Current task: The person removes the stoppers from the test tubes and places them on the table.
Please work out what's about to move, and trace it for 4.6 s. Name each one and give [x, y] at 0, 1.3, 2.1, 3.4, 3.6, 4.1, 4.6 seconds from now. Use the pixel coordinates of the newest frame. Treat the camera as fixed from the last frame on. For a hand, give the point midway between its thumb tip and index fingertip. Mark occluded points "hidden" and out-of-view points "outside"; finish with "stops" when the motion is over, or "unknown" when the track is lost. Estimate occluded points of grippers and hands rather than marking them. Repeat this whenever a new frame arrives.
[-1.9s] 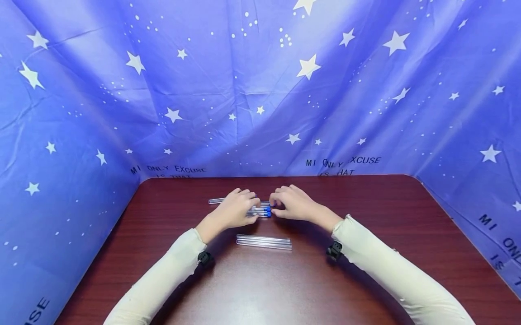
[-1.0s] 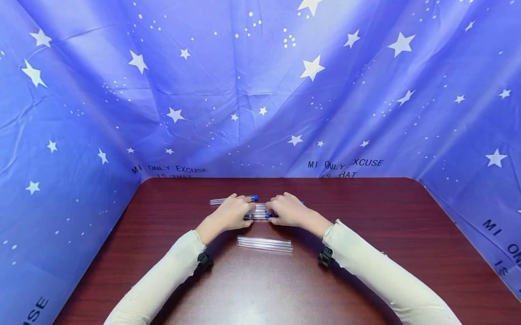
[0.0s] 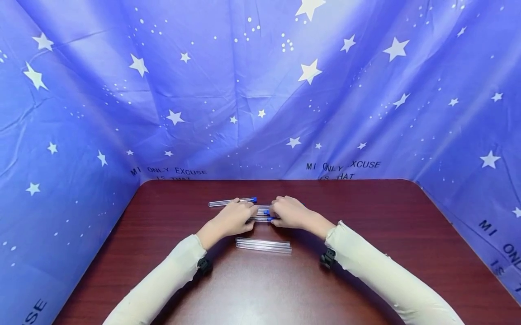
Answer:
clear test tube: [248, 219] [253, 205] [256, 203] [262, 203] stops
blue stopper: [269, 219] [280, 212] [283, 205] [291, 208] stops
left hand: [259, 220] [273, 208] [273, 206] [281, 207] stops
right hand: [282, 222] [290, 217] [293, 204] [300, 214] stops

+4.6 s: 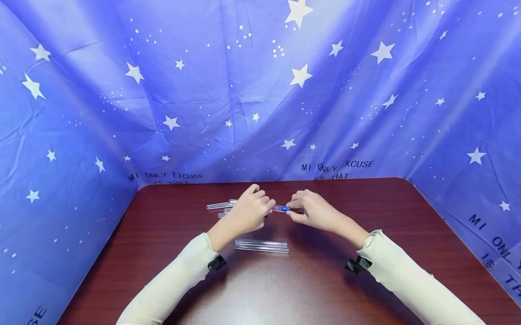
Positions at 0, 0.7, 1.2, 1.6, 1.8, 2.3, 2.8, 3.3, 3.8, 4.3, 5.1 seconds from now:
right hand: [295, 214] [294, 208] [292, 208] [294, 214] [295, 215] [294, 215] [293, 209] [293, 201] [293, 206] [292, 210] [301, 212]

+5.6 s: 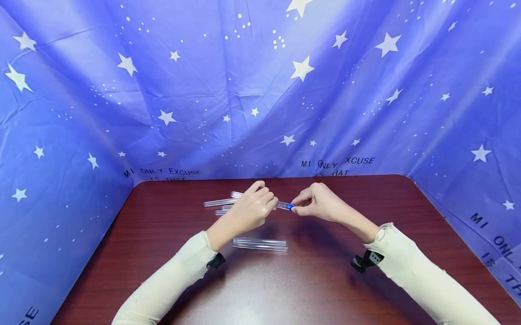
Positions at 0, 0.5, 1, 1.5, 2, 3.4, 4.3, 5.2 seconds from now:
clear test tube: [260, 200] [259, 200] [259, 199] [256, 198] [259, 199] [255, 198] [257, 200] [252, 218]
left hand: [282, 202] [278, 200] [280, 200] [278, 200] [282, 201] [275, 201] [278, 201] [276, 220]
right hand: [300, 210] [297, 204] [299, 200] [295, 208] [298, 214] [293, 204] [299, 198] [308, 206]

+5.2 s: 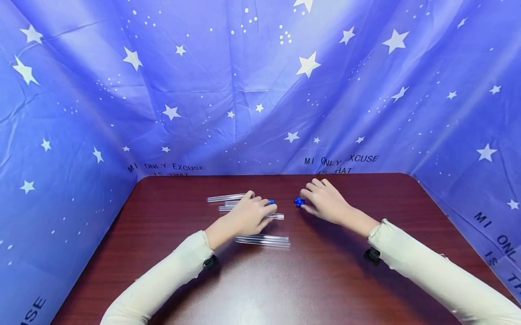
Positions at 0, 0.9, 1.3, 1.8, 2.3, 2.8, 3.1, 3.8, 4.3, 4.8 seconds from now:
clear test tube: [256, 215] [257, 225] [257, 226] stops
left hand: [280, 217] [279, 228] [278, 228] [279, 228] [279, 229] [280, 227] [273, 216] [258, 206] [257, 211] [258, 214]
right hand: [311, 203] [309, 211] [308, 210] [308, 208] [307, 208] [306, 208] [297, 204] [277, 208] [275, 211] [276, 215]

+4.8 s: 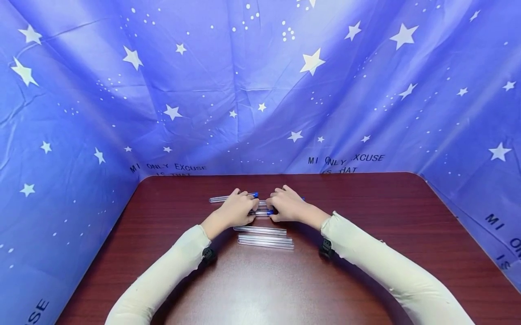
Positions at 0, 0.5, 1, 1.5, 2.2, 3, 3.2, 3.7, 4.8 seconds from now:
clear test tube: [248, 213] [250, 206] [253, 197] [254, 196] stops
blue stopper: [269, 213] [273, 207] [279, 199] [281, 198] stops
left hand: [261, 215] [269, 208] [277, 198] [279, 198] [275, 194] [281, 195] stops
right hand: [280, 216] [282, 210] [287, 204] [290, 202] [291, 196] [295, 196] stops

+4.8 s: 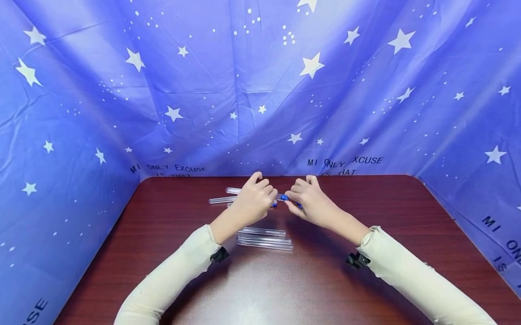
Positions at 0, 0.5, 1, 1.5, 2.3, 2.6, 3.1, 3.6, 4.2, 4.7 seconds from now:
clear test tube: [255, 194] [256, 199] [256, 199] [255, 196] [255, 193] [254, 195] [256, 196] [258, 195] [258, 196] [257, 206]
blue stopper: [283, 198] [285, 199] [284, 201] [283, 199] [285, 199] [284, 199] [287, 196] [290, 196] [290, 197] [300, 203]
left hand: [280, 196] [279, 200] [281, 203] [280, 200] [281, 198] [281, 197] [283, 196] [285, 197] [285, 197] [286, 207]
right hand: [294, 201] [295, 197] [295, 199] [290, 201] [293, 205] [290, 200] [293, 196] [297, 195] [299, 197] [308, 205]

